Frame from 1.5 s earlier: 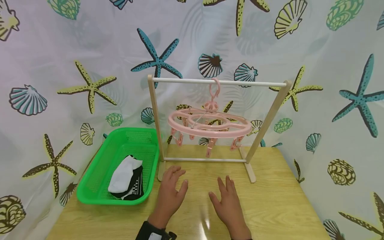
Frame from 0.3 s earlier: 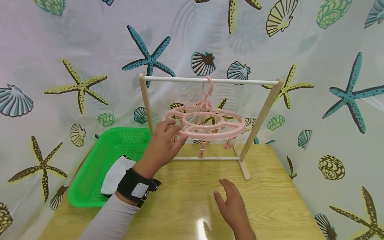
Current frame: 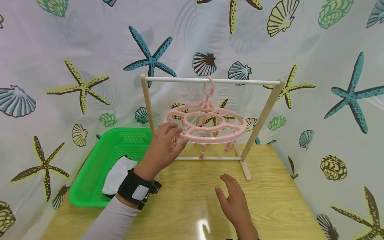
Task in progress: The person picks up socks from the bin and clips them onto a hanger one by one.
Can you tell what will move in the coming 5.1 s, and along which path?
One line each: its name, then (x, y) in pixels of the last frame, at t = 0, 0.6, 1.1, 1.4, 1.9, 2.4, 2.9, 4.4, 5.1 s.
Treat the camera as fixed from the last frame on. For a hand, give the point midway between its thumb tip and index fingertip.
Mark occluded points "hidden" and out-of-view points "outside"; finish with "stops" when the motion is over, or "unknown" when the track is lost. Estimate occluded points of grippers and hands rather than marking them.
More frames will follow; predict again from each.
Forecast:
white sock: (117, 175) (117, 175) (117, 175) (117, 175) (117, 175) (117, 175) (117, 175) (128, 169) (159, 167)
left hand: (186, 135) (187, 141) (187, 143) (188, 142) (189, 142) (190, 144) (158, 143) (133, 152) (164, 163)
right hand: (218, 178) (209, 156) (202, 150) (201, 155) (204, 155) (210, 156) stops

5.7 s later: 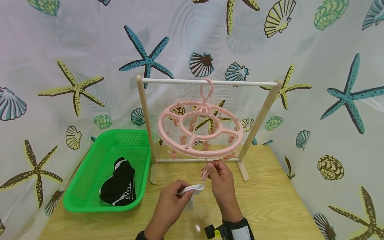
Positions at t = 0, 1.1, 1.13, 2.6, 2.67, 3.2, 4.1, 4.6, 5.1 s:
white sock: (193, 196) (197, 189) (198, 189) (193, 193) (193, 192) (189, 178) stops
left hand: (194, 186) (202, 175) (202, 175) (194, 152) (194, 152) (189, 149) (184, 149) (181, 148) (177, 146)
right hand: (208, 163) (206, 164) (206, 164) (199, 164) (199, 164) (204, 168) (230, 170) (226, 162) (213, 157)

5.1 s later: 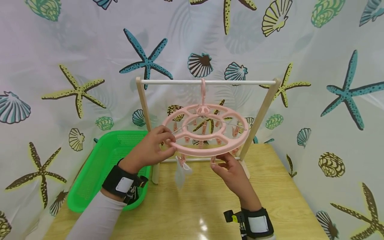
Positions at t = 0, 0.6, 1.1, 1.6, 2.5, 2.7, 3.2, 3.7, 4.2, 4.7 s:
black sock: hidden hidden hidden hidden (123, 179) (125, 177) (131, 175) (142, 175) (179, 188) (202, 193)
left hand: (177, 146) (178, 145) (177, 143) (155, 136) (131, 167) (128, 165) (136, 158) (146, 160) (180, 176) (201, 180)
right hand: (212, 156) (210, 160) (211, 163) (210, 163) (208, 163) stops

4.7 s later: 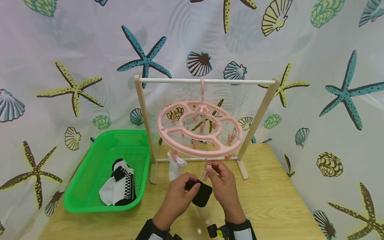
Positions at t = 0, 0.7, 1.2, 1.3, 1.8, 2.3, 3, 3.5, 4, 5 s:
black sock: (200, 193) (202, 189) (202, 193) (202, 193) (204, 192) (203, 192) (205, 184) (194, 176) stops
left hand: (200, 180) (201, 174) (200, 173) (200, 173) (191, 165) (194, 151) (192, 152) (188, 149) (185, 150) (180, 148)
right hand: (206, 164) (205, 165) (203, 166) (203, 166) (204, 164) (203, 164) (205, 161) (212, 165) (225, 163) (220, 155)

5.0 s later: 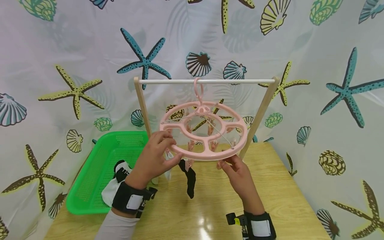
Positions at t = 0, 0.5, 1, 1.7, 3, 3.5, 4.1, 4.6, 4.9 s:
black and white patterned sock: hidden hidden hidden hidden hidden (136, 176) (167, 180) (203, 210) (209, 204)
left hand: (180, 149) (180, 149) (180, 148) (163, 137) unknown
right hand: (220, 155) (219, 162) (221, 163) (220, 165) (218, 166) stops

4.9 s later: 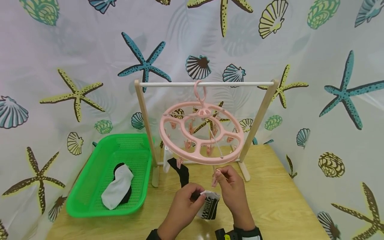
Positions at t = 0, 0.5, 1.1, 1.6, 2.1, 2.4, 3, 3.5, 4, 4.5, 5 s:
black and white patterned sock: (209, 206) (213, 203) (211, 198) (211, 197) (212, 199) (213, 202) (206, 199) (194, 191) stops
left hand: (207, 190) (210, 186) (205, 181) (202, 178) (202, 162) (202, 157) (199, 159) (196, 159) (190, 160) (185, 159) (182, 159)
right hand: (216, 170) (216, 170) (213, 171) (211, 169) (209, 169) (207, 170) (207, 169) (217, 169) (231, 161) (222, 156) (218, 166)

